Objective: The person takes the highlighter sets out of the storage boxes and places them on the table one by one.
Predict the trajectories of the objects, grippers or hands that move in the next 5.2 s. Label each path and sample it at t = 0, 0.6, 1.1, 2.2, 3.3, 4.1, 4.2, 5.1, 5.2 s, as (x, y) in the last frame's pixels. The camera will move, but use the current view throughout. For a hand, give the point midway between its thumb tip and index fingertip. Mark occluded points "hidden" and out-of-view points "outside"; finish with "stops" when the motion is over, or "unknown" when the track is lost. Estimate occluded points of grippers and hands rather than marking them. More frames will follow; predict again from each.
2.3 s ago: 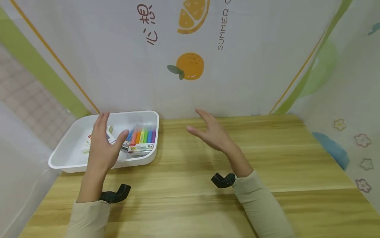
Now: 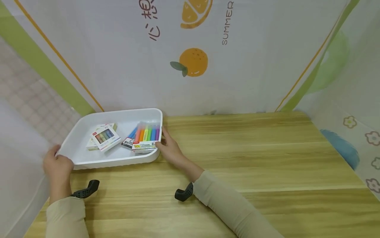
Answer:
white plastic storage tray: (113, 138) (116, 138) (120, 138) (132, 138) (144, 139) (154, 141) (154, 141) (166, 143) (166, 143)
left hand: (51, 151) (56, 152) (61, 152) (77, 149) (88, 149) (98, 151) (98, 151) (107, 147) (108, 147)
right hand: (156, 133) (160, 134) (164, 133) (176, 135) (188, 136) (199, 139) (199, 139) (211, 141) (211, 141)

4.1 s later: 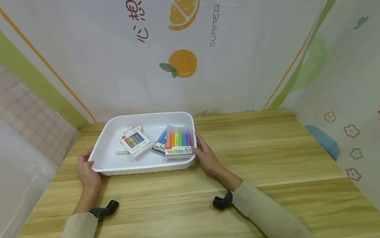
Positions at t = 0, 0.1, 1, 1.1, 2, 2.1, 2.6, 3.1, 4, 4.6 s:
white plastic storage tray: (145, 143) (145, 143) (157, 145) (157, 145) (167, 148) (168, 147) (177, 148) (187, 148) (197, 149) (196, 149)
left hand: (87, 156) (87, 156) (97, 152) (98, 151) (111, 151) (113, 151) (123, 152) (132, 152) (143, 153) (142, 142)
right hand: (191, 139) (191, 139) (203, 141) (203, 141) (213, 144) (214, 144) (224, 145) (233, 145) (243, 145) (244, 145)

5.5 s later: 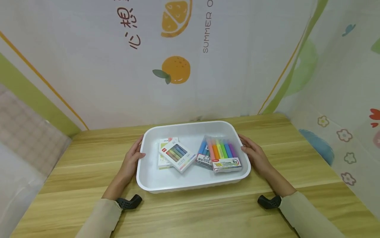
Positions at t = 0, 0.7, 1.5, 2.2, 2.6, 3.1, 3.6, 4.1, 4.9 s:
right hand: (238, 141) (233, 141) (233, 140) (230, 136) (217, 139) (195, 143) (182, 145) (175, 147) (171, 150)

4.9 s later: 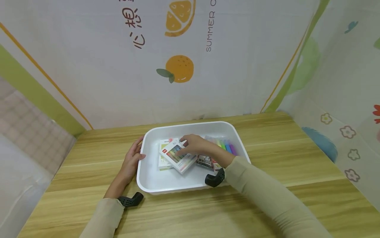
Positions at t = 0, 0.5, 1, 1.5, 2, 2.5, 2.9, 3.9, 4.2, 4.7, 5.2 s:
white highlighter box with window: (179, 156) (179, 156) (179, 156) (179, 156) (178, 156) (182, 150) (190, 144) (220, 129) (224, 130) (236, 122) (249, 117)
right hand: (174, 148) (173, 149) (173, 149) (172, 148) (171, 146) (176, 140) (185, 133) (218, 119) (223, 119) (236, 112) (250, 108)

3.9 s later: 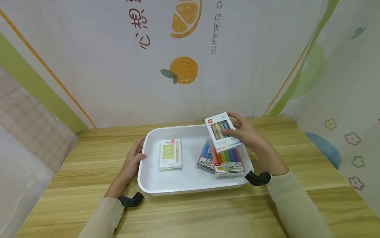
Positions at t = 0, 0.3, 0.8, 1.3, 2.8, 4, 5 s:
white highlighter box with window: (223, 132) (226, 132) (239, 125) (252, 120) (271, 120) (277, 127) (278, 131)
right hand: (221, 121) (226, 121) (240, 115) (253, 111) (275, 114) (282, 123) (282, 125)

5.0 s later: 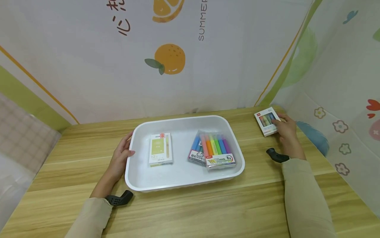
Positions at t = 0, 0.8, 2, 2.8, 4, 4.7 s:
white highlighter box with window: (268, 122) (268, 123) (264, 124) (264, 124) (262, 124) (262, 128)
right hand: (273, 116) (271, 118) (269, 121) (268, 121) (266, 120) (255, 111)

